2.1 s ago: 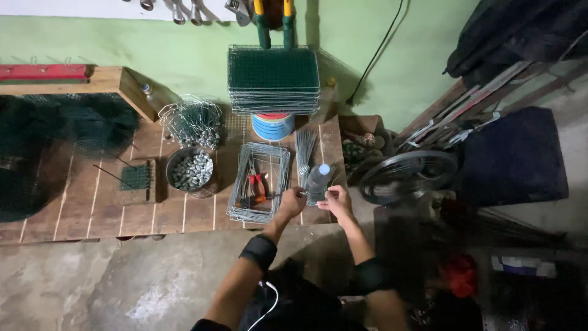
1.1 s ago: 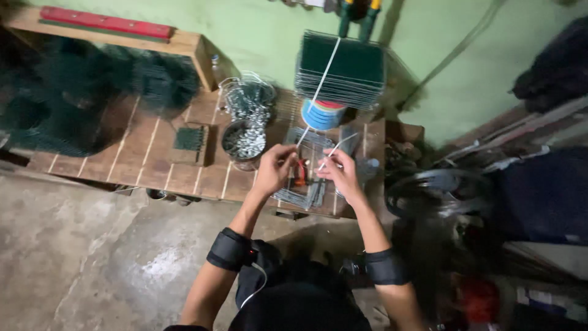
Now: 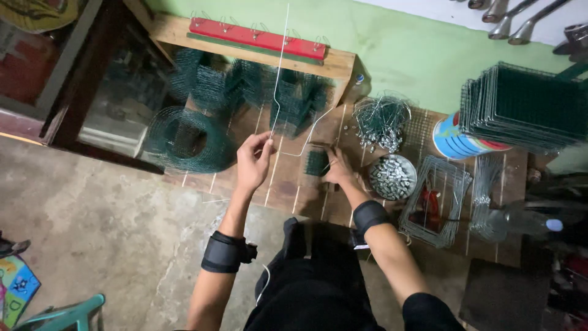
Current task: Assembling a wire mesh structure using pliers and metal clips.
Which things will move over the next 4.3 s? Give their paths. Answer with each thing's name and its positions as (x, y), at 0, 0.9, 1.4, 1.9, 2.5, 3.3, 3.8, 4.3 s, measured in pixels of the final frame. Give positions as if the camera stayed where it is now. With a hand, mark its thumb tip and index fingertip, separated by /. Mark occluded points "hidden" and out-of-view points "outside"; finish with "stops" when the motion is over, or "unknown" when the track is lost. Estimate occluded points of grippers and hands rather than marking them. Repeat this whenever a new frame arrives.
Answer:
long bent metal wire: (274, 125) (268, 104) (272, 104) (274, 103) (280, 90) (309, 99) (310, 104) (308, 110)
small green mesh piece: (316, 163) (316, 155) (314, 152) (317, 150) (344, 123) (344, 129) (332, 127) (328, 130)
left hand: (271, 141)/(272, 135) (263, 124)/(266, 119) (267, 123)/(270, 117) (266, 124)/(268, 118) (272, 106)/(274, 97) (301, 114)/(304, 104) (299, 118)/(303, 106) (296, 126)/(300, 110)
right hand: (319, 181)/(325, 145) (316, 168)/(320, 140) (314, 165)/(319, 134) (318, 162)/(322, 131) (336, 132)/(370, 94) (339, 140)/(355, 110) (340, 128)/(344, 116) (340, 129)/(350, 125)

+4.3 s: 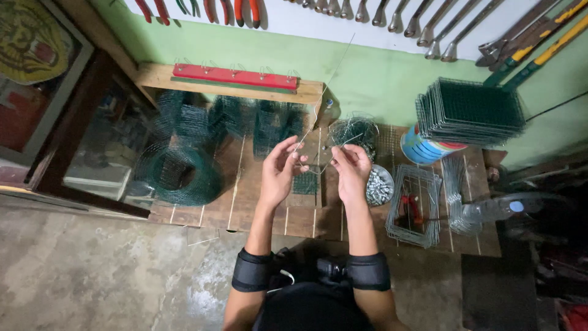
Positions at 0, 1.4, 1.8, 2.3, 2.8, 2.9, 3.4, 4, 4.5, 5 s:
long bent metal wire: (304, 137) (307, 127) (302, 129) (301, 122) (304, 120) (304, 120) (301, 121) (299, 122) (302, 125) (304, 128)
small green mesh piece: (325, 154) (323, 159) (322, 157) (319, 155) (322, 154) (321, 153) (320, 152) (317, 155) (317, 160) (316, 162)
left hand: (295, 154)/(297, 138) (321, 161)/(280, 123) (320, 163)/(312, 134) (317, 157)/(298, 127) (319, 157)/(302, 126) (317, 154)/(300, 126) (316, 154)/(298, 127) (313, 155)/(297, 127) (310, 159)/(296, 130) (309, 161)/(296, 133)
right hand: (337, 151)/(346, 146) (333, 152)/(334, 148) (335, 151)/(333, 145) (334, 150)/(331, 138) (334, 151)/(332, 138) (334, 151)/(332, 137) (332, 150)/(328, 139) (329, 152)/(325, 143) (328, 156)/(322, 152) (328, 159)/(322, 155)

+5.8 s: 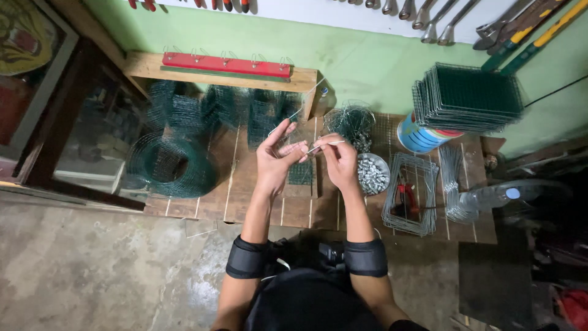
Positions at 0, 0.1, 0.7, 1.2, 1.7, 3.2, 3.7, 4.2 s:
long bent metal wire: (294, 115) (291, 113) (292, 115) (298, 118) (312, 116) (356, 128) stops
small green mesh piece: (310, 151) (309, 150) (311, 150) (317, 150) (337, 148) hidden hidden hidden
bent metal wire: hidden hidden hidden hidden hidden (424, 186) (426, 188) (434, 194)
left hand: (303, 149)/(288, 119) (303, 149)/(286, 119) (304, 150)/(289, 123) (309, 153)/(294, 126) (324, 152)/(308, 124) (371, 156)/(352, 135) stops
right hand: (322, 144)/(319, 142) (322, 144)/(318, 141) (322, 145)/(325, 138) (326, 149)/(342, 145) (356, 149)/(366, 138) (410, 190)/(406, 185) (414, 193)/(411, 192) (424, 193)/(420, 189)

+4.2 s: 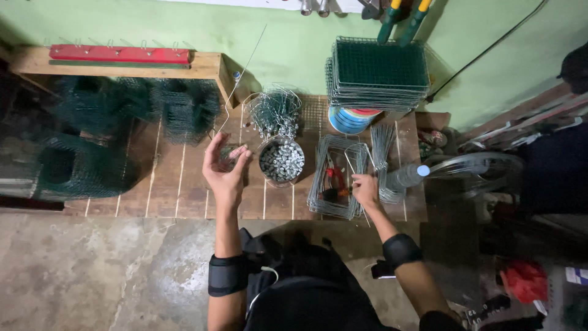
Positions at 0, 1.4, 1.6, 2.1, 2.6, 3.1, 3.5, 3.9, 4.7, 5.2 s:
long bent metal wire: (223, 125) (210, 121) (202, 113) (163, 97) (149, 98) (142, 103) (137, 106) stops
red-handled pliers: (334, 175) (342, 169) (343, 166) (311, 142) (225, 159) (189, 154) (181, 155) stops
left hand: (247, 154)/(223, 133) (235, 151)/(209, 131) (225, 145)/(200, 123) (192, 133)/(163, 106) (176, 137)/(147, 107) (167, 144)/(138, 112) (163, 147)/(134, 115) stops
right hand: (356, 183)/(352, 179) (333, 173)/(339, 167) (338, 159)/(339, 159) (337, 123)/(319, 132) (234, 144)/(234, 151) (197, 149)/(208, 148) (190, 151)/(202, 152) stops

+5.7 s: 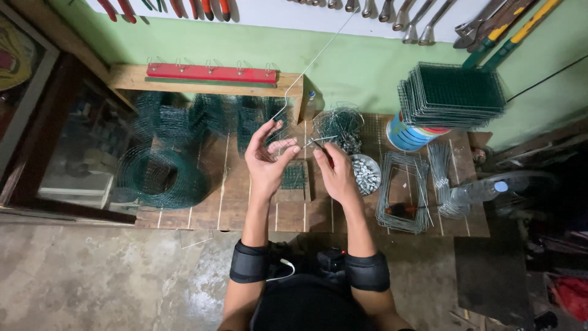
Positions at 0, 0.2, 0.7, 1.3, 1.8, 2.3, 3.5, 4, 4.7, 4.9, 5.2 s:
long bent metal wire: (279, 112) (281, 112) (284, 112) (282, 112) (283, 113) (285, 115) (282, 115) (293, 122) (282, 107) (285, 108) (292, 118)
left hand: (295, 150)/(274, 120) (297, 150)/(275, 121) (297, 150)/(277, 120) (298, 151)/(276, 122) (297, 152)/(276, 122) (295, 154)/(278, 123) (294, 155)/(276, 124) (296, 159)/(285, 128) (297, 147)/(276, 118) (301, 143)/(281, 121) (304, 146)/(290, 127)

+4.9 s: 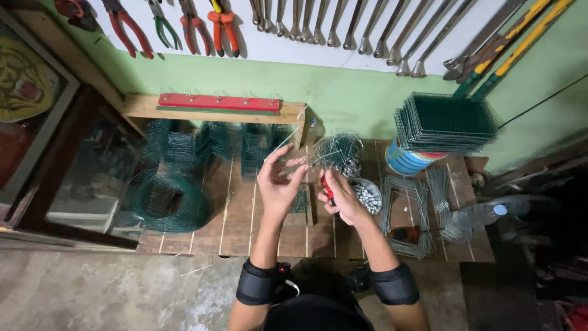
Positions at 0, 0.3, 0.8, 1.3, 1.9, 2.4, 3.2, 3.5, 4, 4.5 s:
long bent metal wire: (290, 136) (297, 145) (303, 152) (300, 150) (291, 146) (287, 142) (280, 141) (296, 143) (323, 146) (355, 157)
red-handled pliers: (327, 186) (326, 184) (330, 185) (327, 185) (325, 186) (322, 183) (331, 173) (358, 173) (381, 175) (403, 177)
left hand: (305, 168)/(287, 148) (309, 170)/(296, 153) (314, 172)/(304, 159) (313, 171)/(300, 157) (311, 173)/(291, 152) (308, 172)/(287, 150) (304, 171)/(280, 149) (314, 178)/(294, 154) (343, 177)/(321, 155) (364, 172)/(352, 153)
right hand: (330, 172)/(322, 178) (328, 171)/(321, 175) (333, 168)/(325, 174) (330, 170)/(323, 175) (331, 170)/(323, 180) (328, 170)/(320, 181) (324, 172)/(324, 175) (343, 164)/(339, 160) (366, 167)/(359, 168) (391, 171)/(386, 175)

